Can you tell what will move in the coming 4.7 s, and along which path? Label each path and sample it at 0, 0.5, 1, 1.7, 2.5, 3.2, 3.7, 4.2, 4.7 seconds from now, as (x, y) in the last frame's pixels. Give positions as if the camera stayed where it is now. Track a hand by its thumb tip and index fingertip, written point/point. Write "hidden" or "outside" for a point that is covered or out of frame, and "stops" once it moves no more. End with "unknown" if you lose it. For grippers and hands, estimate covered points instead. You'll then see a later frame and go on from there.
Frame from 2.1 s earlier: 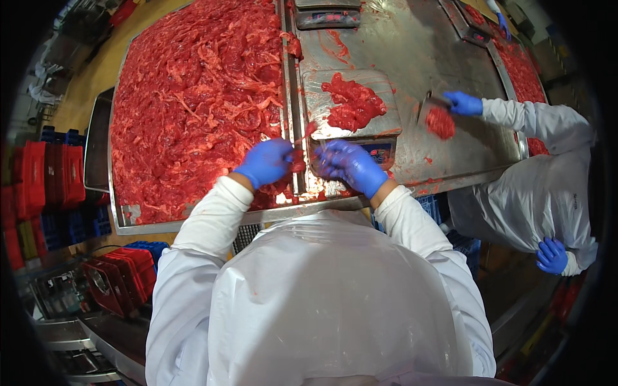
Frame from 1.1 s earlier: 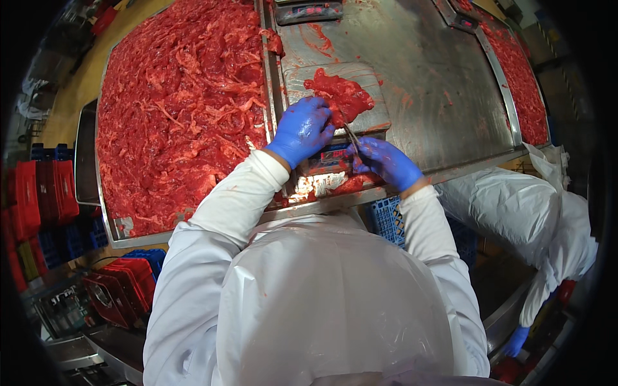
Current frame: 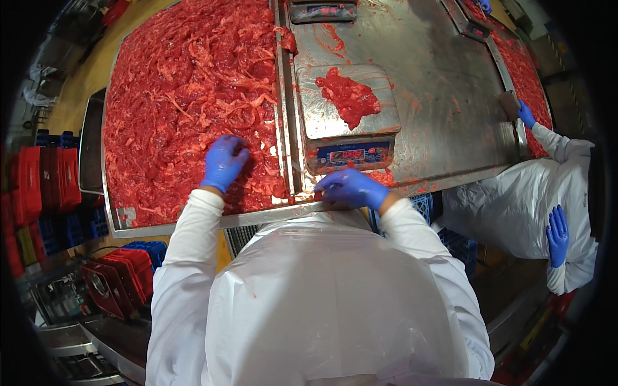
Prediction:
metal scissors: hidden (373, 101) (374, 150) (343, 129) (382, 130) (406, 132) (401, 150) (379, 168) (379, 170)
portion of raw red meat: (349, 96) (368, 99) (357, 101) (453, 92) (453, 92) (453, 92) (453, 92) (453, 92) hidden
portion of raw red meat: hidden hidden hidden hidden hidden hidden (360, 106) (349, 98) (349, 98)
left hand: (245, 151)/(242, 144) (351, 105)/(363, 79) (330, 143)/(332, 132) (287, 136)/(285, 125) (331, 104)/(347, 80) (259, 167)/(261, 163) (352, 96)/(354, 86) (312, 109)/(307, 107) (293, 145)/(289, 135)
right hand: (334, 196)/(326, 188) (362, 123)/(360, 116) (382, 167)/(372, 166) (344, 146)/(341, 148) (389, 204)/(384, 198) (398, 147)/(412, 137) (389, 163)/(402, 151) (364, 184)/(382, 166) (365, 182)/(378, 167)

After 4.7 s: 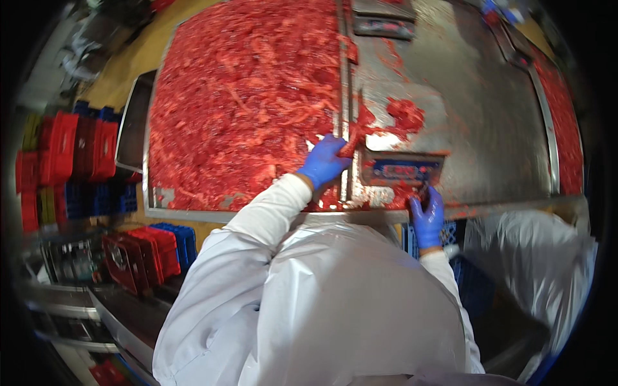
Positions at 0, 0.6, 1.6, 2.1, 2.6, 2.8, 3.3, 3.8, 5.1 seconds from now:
metal scissors: (425, 189) (431, 151) (439, 152) (413, 154) (406, 146) (355, 185) (429, 127) (463, 105) (435, 183)
portion of raw red meat: (405, 115) (405, 115) (405, 115) (419, 118) (418, 116) (417, 116) (422, 114) (474, 107) (490, 172)
left hand: (348, 153)/(345, 144) (413, 105)/(415, 93) (382, 112)/(381, 98) (384, 147)/(384, 140) (377, 146)/(373, 140) (315, 147)/(315, 141) (405, 128)/(417, 105) (246, 101)/(238, 85) (314, 153)/(314, 144)
right hand: (411, 199)/(424, 186) (434, 164)/(425, 163) (431, 170)/(427, 164) (417, 171)/(407, 171) (404, 162)/(398, 163) (372, 206)/(367, 200) (421, 146)/(421, 140) (447, 119)/(458, 112) (426, 197)/(437, 187)

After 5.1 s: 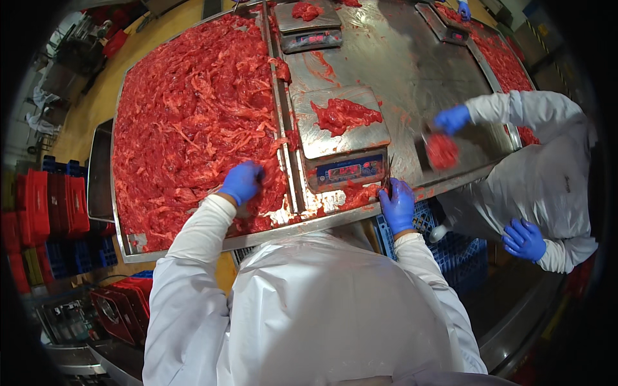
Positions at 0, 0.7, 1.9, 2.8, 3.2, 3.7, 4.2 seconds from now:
metal scissors: (388, 176) (386, 178) (322, 180) (418, 172) (361, 153) (302, 183) (403, 145)
left hand: (264, 173)/(264, 165) (305, 135)/(305, 123) (273, 181)/(273, 179) (258, 138)/(256, 132) (315, 146)/(315, 142) (273, 186)/(272, 172) (260, 180)/(259, 179)
right hand: (382, 191)/(391, 179) (381, 193)/(390, 180) (339, 204)/(335, 203) (406, 182)/(403, 175) (362, 170)/(356, 171) (314, 205)/(305, 191) (395, 153)/(404, 144)

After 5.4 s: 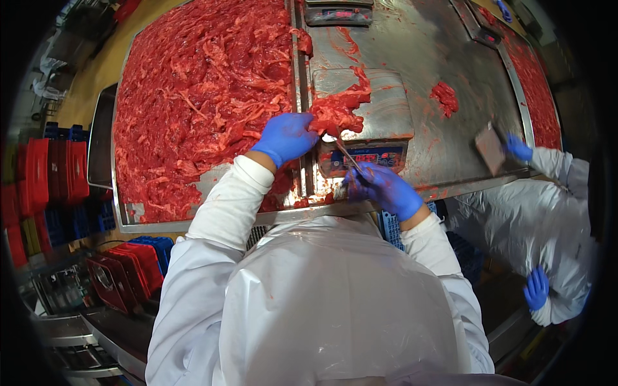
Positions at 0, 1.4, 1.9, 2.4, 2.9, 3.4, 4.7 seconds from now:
metal scissors: (350, 158) (354, 141) (323, 149) (412, 156) (359, 138) (357, 147) (287, 139)
portion of raw red meat: (339, 110) (373, 111) (371, 110) (371, 110) (375, 114) (365, 114) (363, 114)
left hand: (316, 136)/(310, 126) (326, 172)/(328, 164) (288, 151)/(287, 141) (288, 82)/(285, 57) (339, 127)/(335, 120) (326, 136)/(321, 130) (270, 176)/(271, 163)
right hand: (356, 171)/(350, 175) (362, 154)/(353, 158) (337, 153)/(331, 155) (403, 168)/(402, 167) (362, 161)/(357, 154) (365, 167)/(358, 165) (308, 163)/(304, 134)

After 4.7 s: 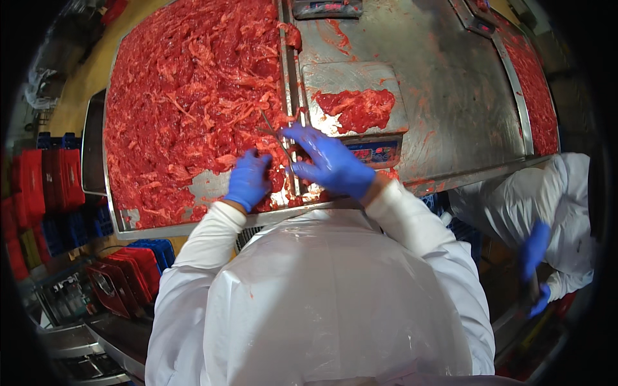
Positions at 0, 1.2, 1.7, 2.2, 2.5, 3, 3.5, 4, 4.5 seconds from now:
metal scissors: (279, 138) (412, 155) (398, 164) (431, 170) (364, 125) (381, 150) (349, 127) (344, 186) (368, 175)
portion of raw red meat: hidden (357, 99) (357, 99) (357, 99) (357, 98) (353, 100) (353, 97) (451, 90) (451, 90)
left hand: (264, 175)/(264, 161) (283, 133)/(272, 123) (305, 166)/(310, 162) (261, 112)/(260, 111) (344, 128)/(342, 120) (331, 145)/(341, 131) (316, 151)/(328, 137) (250, 135)/(246, 117) (317, 103)/(321, 69)
right hand: (301, 162)/(296, 132) (390, 167)/(408, 153) (381, 177)/(401, 156) (415, 172)/(419, 162) (370, 153)/(366, 144) (387, 168)/(382, 163) (360, 149)/(356, 148) (361, 190)/(354, 184) (323, 157)/(319, 136)

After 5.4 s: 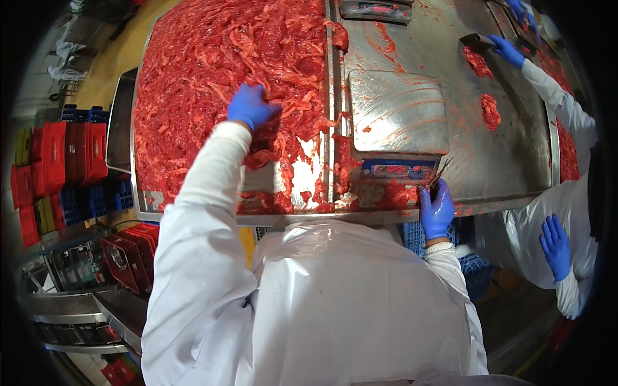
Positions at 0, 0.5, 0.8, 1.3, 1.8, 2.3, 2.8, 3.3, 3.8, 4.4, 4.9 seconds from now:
metal scissors: (436, 177) (438, 171) (437, 175) (418, 167) (399, 159) (431, 176) (433, 171) (411, 155) (341, 183) (432, 125) (391, 183)
portion of raw red meat: hidden hidden (380, 107) (408, 120) (416, 115) (410, 115) (410, 115) (407, 112) (410, 111) (414, 113) (414, 117)
left hand: (278, 107)/(262, 94) (315, 169)/(318, 164) (379, 123)/(386, 107) (390, 135)/(385, 119) (365, 144)/(364, 142) (252, 124)/(244, 106) (371, 142)/(373, 132) (369, 148)/(371, 137) (285, 132)/(279, 126) (387, 111)/(392, 87) (355, 121)/(357, 108)
right hand: (423, 191)/(438, 180) (424, 186)/(436, 177) (423, 187)/(434, 178) (411, 188)/(416, 174) (405, 174)/(394, 175) (427, 198)/(420, 187) (435, 194)/(426, 186) (414, 175)/(408, 172) (361, 207)/(355, 198) (418, 139)/(421, 131) (386, 198)/(386, 194)

